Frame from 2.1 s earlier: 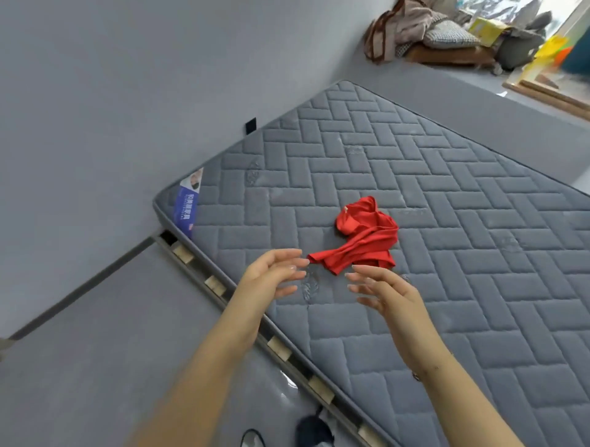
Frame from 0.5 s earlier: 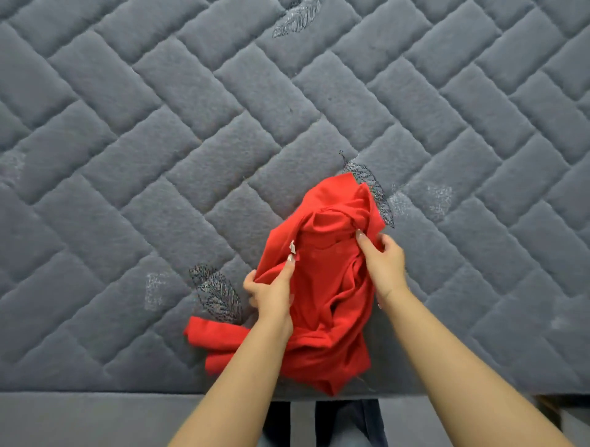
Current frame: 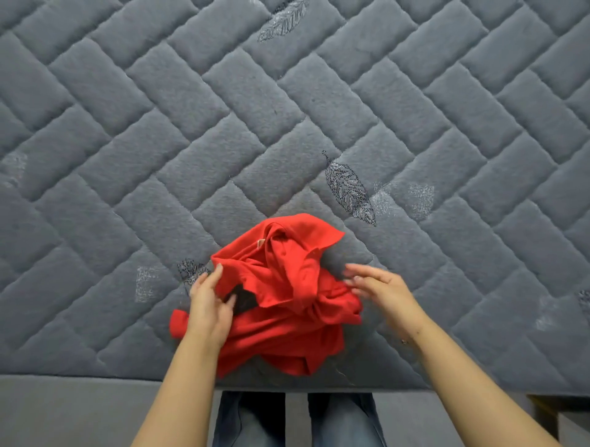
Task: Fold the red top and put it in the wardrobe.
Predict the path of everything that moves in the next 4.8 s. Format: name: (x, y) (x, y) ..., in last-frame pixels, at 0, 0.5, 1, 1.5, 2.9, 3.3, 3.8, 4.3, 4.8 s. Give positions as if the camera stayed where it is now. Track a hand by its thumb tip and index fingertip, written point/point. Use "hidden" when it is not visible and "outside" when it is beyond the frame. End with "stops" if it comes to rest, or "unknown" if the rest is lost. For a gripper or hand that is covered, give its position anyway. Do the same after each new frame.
red polo shirt: (288, 297) (278, 292) (185, 232) hidden hidden hidden (333, 240) (310, 255) (312, 242)
left hand: (225, 268)/(225, 262) (243, 254)/(247, 242) unknown
right hand: (354, 283)/(344, 269) (281, 257)/(282, 264) unknown

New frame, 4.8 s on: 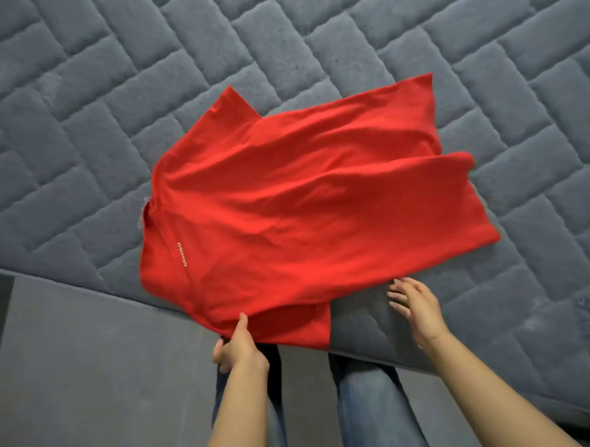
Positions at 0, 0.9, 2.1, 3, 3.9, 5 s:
red polo shirt: (313, 207) (313, 216) (297, 213) (302, 213) (286, 210) (296, 215)
left hand: (248, 311)/(230, 336) (220, 334)/(207, 338) (197, 310)/(192, 309) (269, 247)/(262, 243) (203, 289)/(200, 294) (184, 299)/(187, 310)
right hand: (397, 282)/(396, 279) (487, 211)/(488, 214) (448, 252)/(455, 259) (420, 215)/(421, 200) (267, 285)/(276, 287) (370, 270)/(369, 288)

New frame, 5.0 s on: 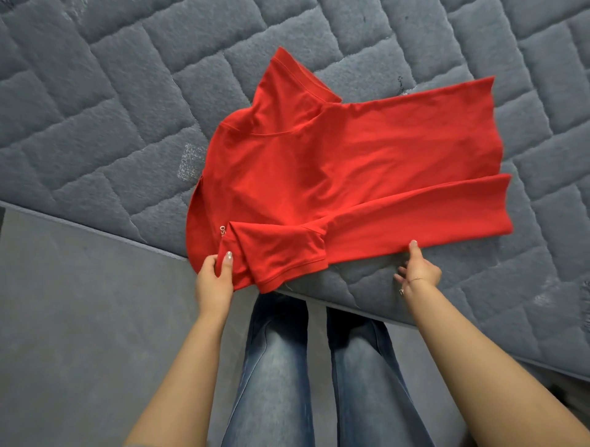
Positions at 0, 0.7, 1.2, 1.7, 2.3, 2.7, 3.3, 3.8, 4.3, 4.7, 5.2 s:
red polo shirt: (346, 180) (347, 179) (350, 181) (349, 178) (349, 178) (358, 181) (347, 211) (350, 204) (337, 211) (340, 227) (337, 222)
left hand: (227, 253)/(227, 264) (250, 252)/(231, 250) (237, 242)/(224, 243) (262, 248)/(246, 250) (260, 202)/(249, 182) (360, 116)/(356, 90) (347, 198)/(345, 186) (284, 103)/(262, 88) (248, 157)/(247, 165) (241, 214)/(240, 222) (239, 184)/(239, 175)
right hand: (411, 240)/(403, 258) (464, 224)/(452, 236) (425, 252)/(423, 260) (308, 251)/(315, 256) (350, 218)/(355, 210) (453, 112)/(445, 88) (488, 192)/(477, 186) (358, 159)/(358, 160) (320, 176)/(328, 167) (309, 201)/(308, 191) (307, 182)/(306, 174)

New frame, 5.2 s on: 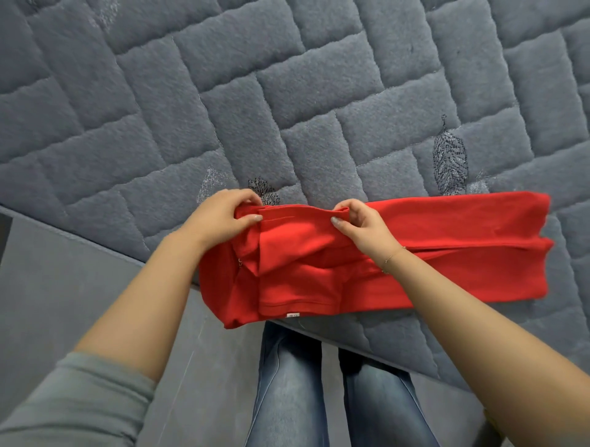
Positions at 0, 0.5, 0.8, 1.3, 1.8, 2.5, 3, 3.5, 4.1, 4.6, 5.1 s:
red polo shirt: (360, 263) (364, 257) (364, 257) (378, 257) (399, 257) (405, 261) (399, 260) (301, 245) (294, 259) (317, 254) (394, 252)
left hand: (262, 218)/(261, 207) (301, 220)/(303, 190) (311, 259)/(328, 232) (305, 226)/(293, 218) (376, 239)/(390, 207) (481, 267)/(503, 235) (366, 278)/(380, 261) (208, 311)/(206, 304) (235, 301)/(227, 294) (261, 289)/(246, 247) (367, 237)/(346, 231)
right hand: (333, 221)/(334, 214) (374, 218)/(378, 200) (395, 235)/(401, 196) (405, 264)/(410, 233) (499, 257)/(503, 237) (529, 236)/(519, 234) (488, 277)/(492, 249) (221, 283)/(245, 226) (250, 328)/(247, 284) (359, 287)/(355, 266) (467, 238)/(461, 233)

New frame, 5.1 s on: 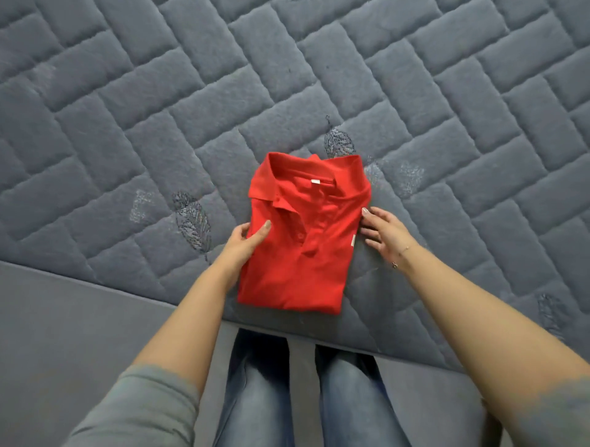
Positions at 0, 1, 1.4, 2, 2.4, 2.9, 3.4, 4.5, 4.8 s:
red polo shirt: (304, 235) (310, 257) (311, 266) stops
left hand: (271, 223)/(261, 224) (286, 321)/(279, 328) (267, 342)/(258, 343) (260, 322)/(260, 333) (274, 279)/(269, 282) (268, 279)/(267, 282) (273, 218)/(264, 209) (265, 211)/(251, 207) (294, 205)/(295, 193)
right hand: (359, 211)/(364, 210) (349, 325)/(356, 326) (363, 335)/(381, 340) (357, 305)/(364, 318) (356, 258)/(355, 267) (363, 259)/(364, 267) (353, 205)/(358, 207) (355, 201)/(370, 209) (348, 208)/(356, 211)

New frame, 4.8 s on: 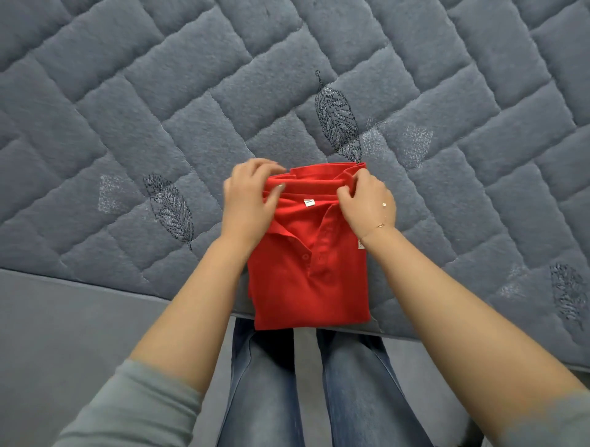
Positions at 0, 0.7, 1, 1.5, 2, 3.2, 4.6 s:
left hand: (283, 185)/(283, 171) (319, 176)/(322, 181) (319, 167)/(322, 156) (258, 230)/(237, 208) (259, 210)/(233, 210) unknown
right hand: (346, 184)/(355, 186) (389, 206)/(379, 206) (358, 204)/(359, 195) (345, 215)/(347, 212) (352, 217)/(361, 202) unknown

